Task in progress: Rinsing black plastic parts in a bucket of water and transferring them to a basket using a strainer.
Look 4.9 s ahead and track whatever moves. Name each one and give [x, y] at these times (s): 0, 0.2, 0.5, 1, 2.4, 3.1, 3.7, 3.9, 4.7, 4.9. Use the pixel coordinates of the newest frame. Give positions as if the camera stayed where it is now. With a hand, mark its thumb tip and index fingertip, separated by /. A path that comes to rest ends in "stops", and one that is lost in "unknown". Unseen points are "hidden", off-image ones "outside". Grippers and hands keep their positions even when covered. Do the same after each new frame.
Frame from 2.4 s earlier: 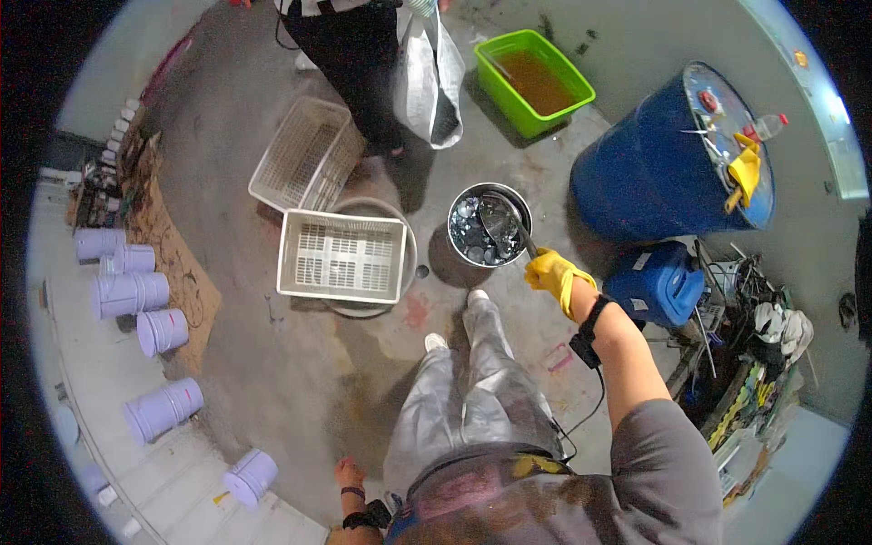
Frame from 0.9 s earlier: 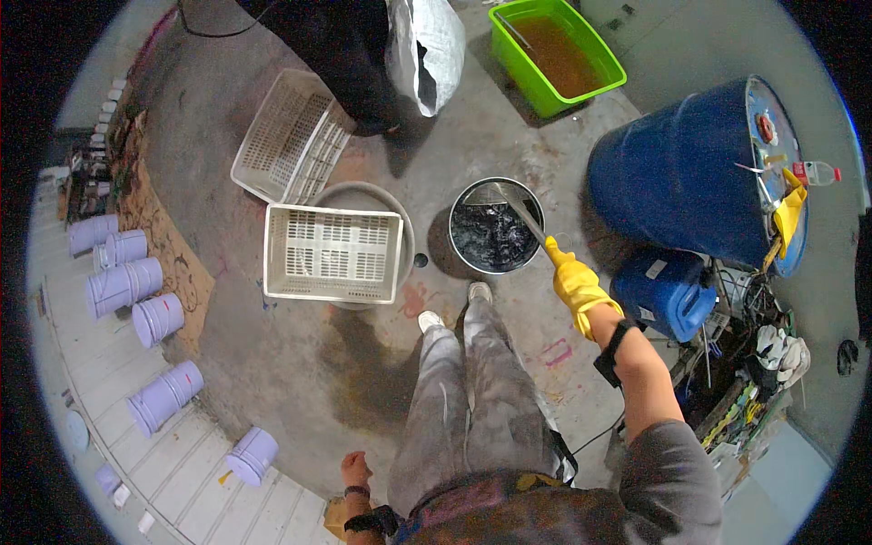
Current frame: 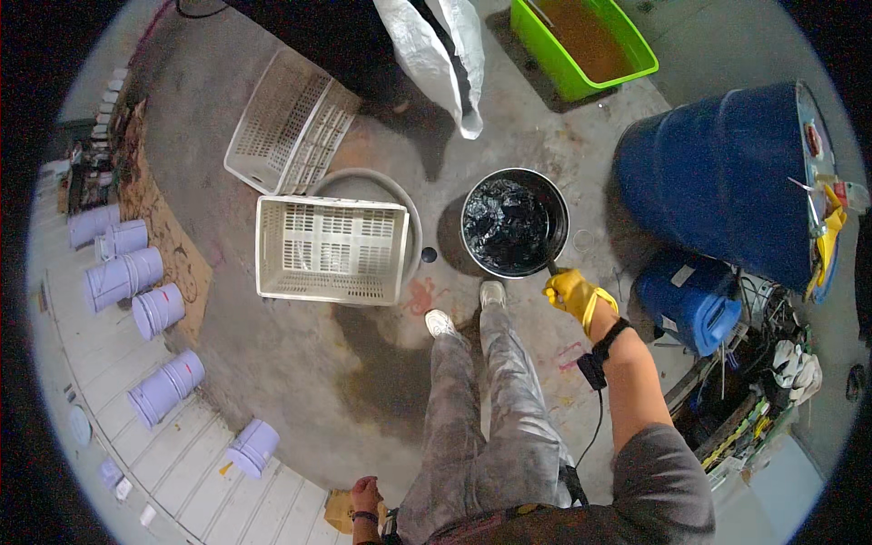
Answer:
long-handled metal strainer: [548, 252] [538, 258] [547, 255] [525, 207] [515, 237] [523, 211] [515, 203] [529, 214] [543, 214] [534, 202]
left hand: [374, 480]/[375, 479] [369, 481]/[370, 481] [366, 475]/[367, 475] [369, 481]/[371, 481] [371, 468]/[372, 469] [370, 473]/[372, 472] [372, 483]/[373, 479] [372, 477]/[373, 474] [368, 462]/[370, 460] [370, 465]/[372, 463]
right hand: [549, 288]/[548, 288] [546, 298]/[548, 293] [560, 318]/[560, 302] [561, 286]/[557, 258] [579, 306]/[572, 283] [566, 282]/[564, 260] [544, 236]/[551, 244] [534, 255]/[541, 249] [571, 319]/[576, 288] [571, 292]/[567, 261]

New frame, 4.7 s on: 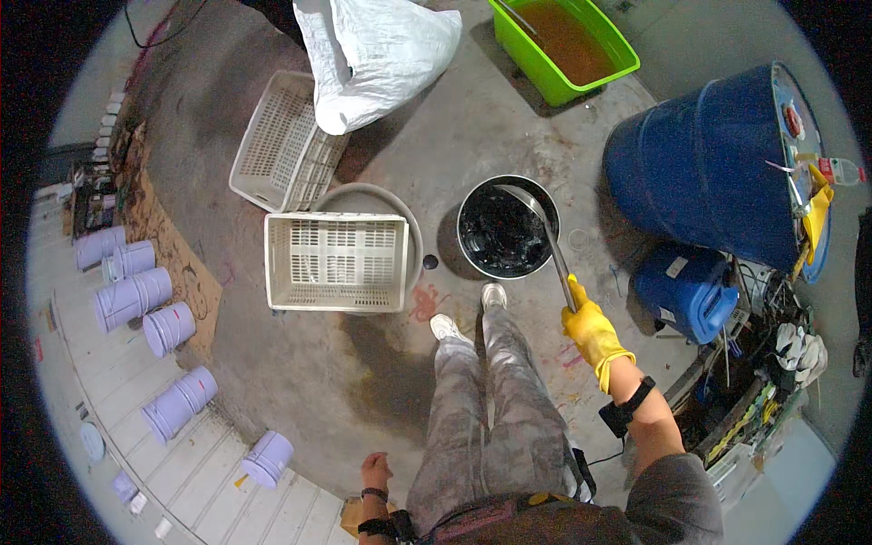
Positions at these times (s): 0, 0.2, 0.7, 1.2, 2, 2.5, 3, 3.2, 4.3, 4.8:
long-handled metal strainer: [541, 215] [533, 205] [540, 222] [529, 252] [533, 258] [533, 259] [538, 262] [542, 265] [548, 268] [505, 274]
bunch of black plastic parts: hidden hidden hidden hidden [509, 219] [507, 213] [503, 215] [503, 217] [518, 215] [492, 209]
left hand: [384, 456]/[385, 455] [386, 459]/[387, 457] [391, 466]/[393, 467] [386, 460]/[387, 462] [360, 455]/[361, 455] [356, 458]/[358, 457] [365, 463]/[367, 463] [371, 463]/[373, 464] [381, 465]/[382, 467] [362, 463]/[363, 463]
right hand: [571, 313]/[576, 284] [572, 288]/[567, 259] [560, 261]/[560, 252] [537, 291]/[536, 283] [531, 314]/[541, 294] [529, 323]/[541, 303] [543, 328]/[552, 307] [547, 332]/[555, 311] [563, 347]/[569, 324] [531, 366]/[538, 337]

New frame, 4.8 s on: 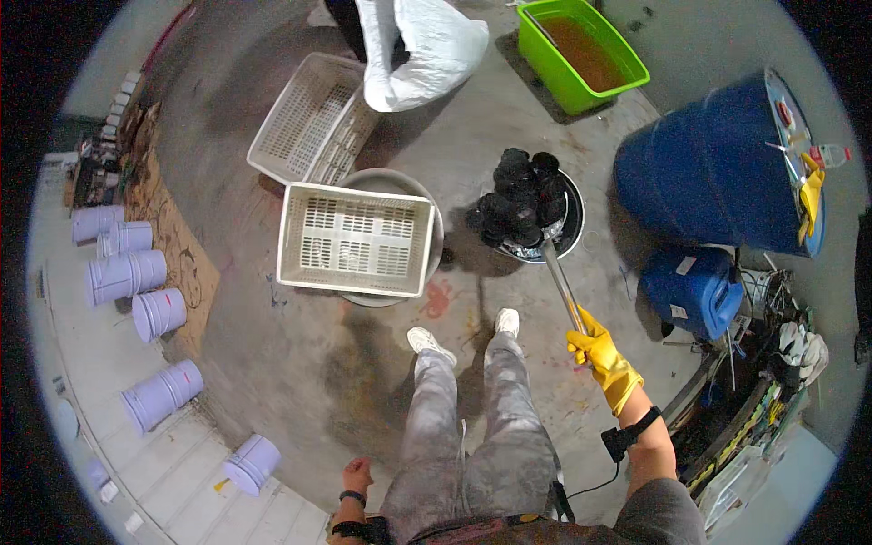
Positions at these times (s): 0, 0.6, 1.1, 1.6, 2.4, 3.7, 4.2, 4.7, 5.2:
long-handled metal strainer: [545, 243] [363, 221] [442, 199] [555, 188] [561, 225] [556, 242] [559, 247] stops
bunch of black plastic parts: [519, 199] [367, 244] stops
left hand: [369, 461]/[370, 462] [339, 473]/[342, 473] [346, 458]/[346, 461] [382, 450]/[382, 451] [397, 458]/[398, 459] [385, 456]/[387, 458] stops
right hand: [572, 335]/[576, 309] [416, 290]/[414, 263] [501, 319]/[506, 283] [595, 256]/[594, 243] [562, 252]/[559, 246] [567, 289]/[564, 280] [572, 297]/[570, 284] [569, 306]/[570, 293] [569, 315]/[570, 300]

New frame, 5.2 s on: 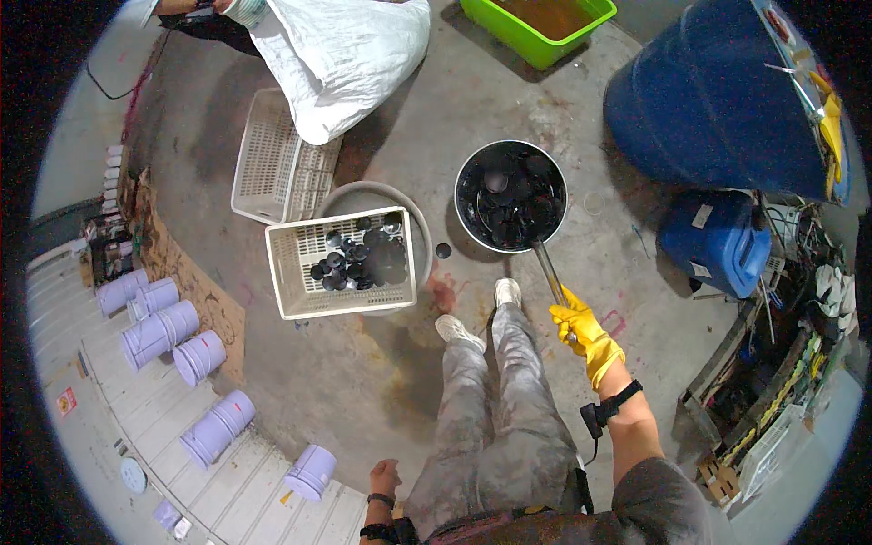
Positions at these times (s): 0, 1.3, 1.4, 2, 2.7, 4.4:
long-handled metal strainer: [534, 238] [545, 237] [544, 237] [439, 262] [320, 274] [539, 207]
bunch of black plastic parts: [514, 195] [535, 192] [534, 192] [441, 202] [360, 256] [360, 256]
left hand: [394, 462]/[397, 463] [387, 456]/[392, 454] [387, 456]/[392, 454] [382, 464]/[387, 464] [387, 457]/[382, 452] [431, 457]/[433, 459]
right hand: [557, 310]/[559, 289] [573, 316]/[575, 294] [574, 315]/[577, 293] [494, 341]/[498, 308] [364, 312]/[378, 296] [551, 232]/[546, 224]

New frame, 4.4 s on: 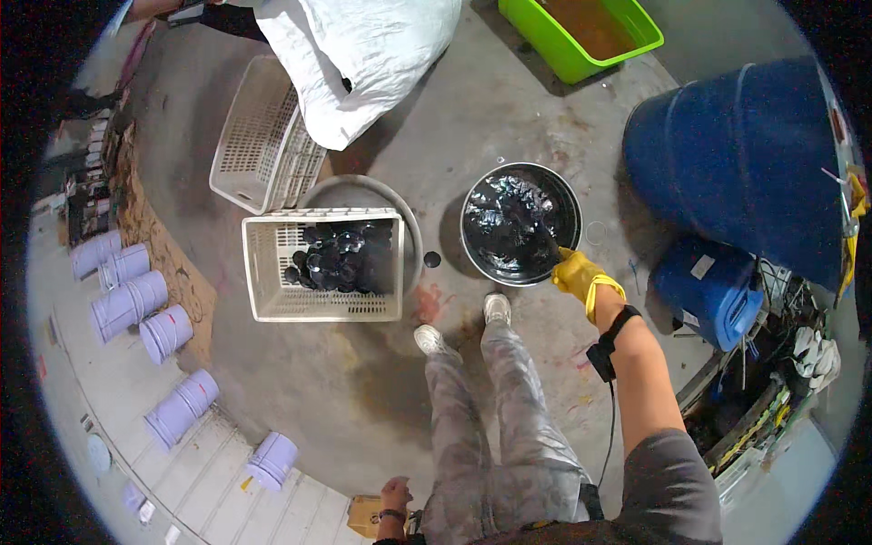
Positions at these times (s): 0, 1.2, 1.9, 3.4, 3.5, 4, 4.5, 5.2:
long-handled metal strainer: [548, 238] [530, 264] [533, 259] [553, 276] [552, 280] [544, 285] [493, 292] [294, 264]
bunch of black plastic parts: hidden [505, 212] [510, 203] [533, 212] [531, 214] [532, 213] [493, 206] [337, 256]
left hand: [405, 479]/[407, 480] [382, 481]/[385, 478] [378, 479]/[381, 479] [373, 472]/[375, 471] [372, 474]/[375, 473] [370, 474]/[372, 474] [370, 474]/[376, 474] [372, 491]/[376, 490]
right hand: [556, 268]/[552, 256] [549, 333]/[549, 313] [557, 337]/[554, 317] [579, 373]/[579, 347] [579, 373]/[580, 347] [571, 379]/[572, 353] [543, 410]/[549, 372] [381, 333]/[361, 304]

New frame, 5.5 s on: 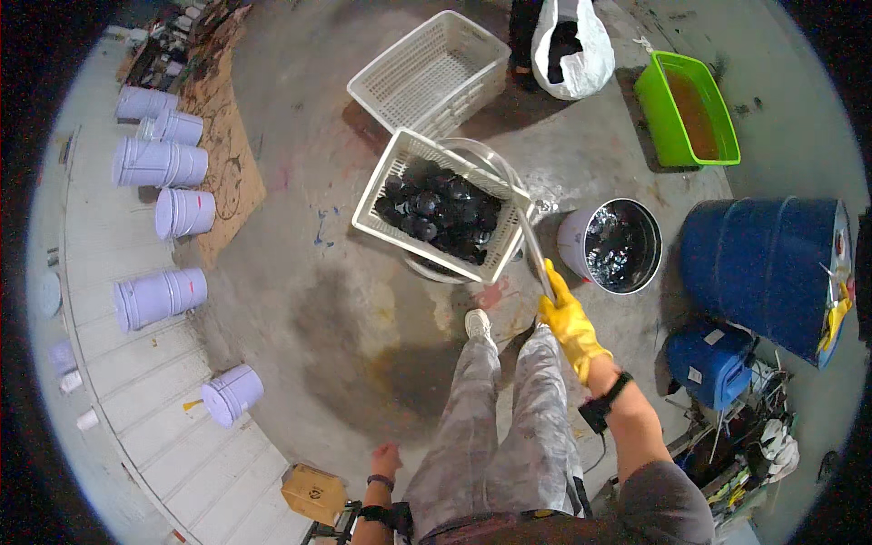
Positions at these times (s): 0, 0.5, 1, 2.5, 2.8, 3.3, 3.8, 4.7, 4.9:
long-handled metal strainer: [511, 195] [654, 242] [645, 237] [628, 272] [632, 278] [634, 281] [639, 290] stops
bunch of black plastic parts: hidden hidden hidden [621, 237] [628, 238] [632, 242] [638, 255] [637, 250] [634, 248]
left hand: [393, 444]/[396, 445] [423, 431]/[424, 432] [454, 443]/[455, 443] [432, 436]/[434, 435] [434, 432]/[435, 431] [429, 426]/[430, 423] [427, 424]/[428, 425] [415, 427]/[416, 427] [412, 427]/[414, 427]
right hand: [544, 302]/[548, 271] [664, 344]/[670, 317] [650, 277]/[654, 261] [637, 334]/[633, 321] [640, 345]/[635, 331] [636, 352]/[633, 336] [642, 369]/[640, 354] stops

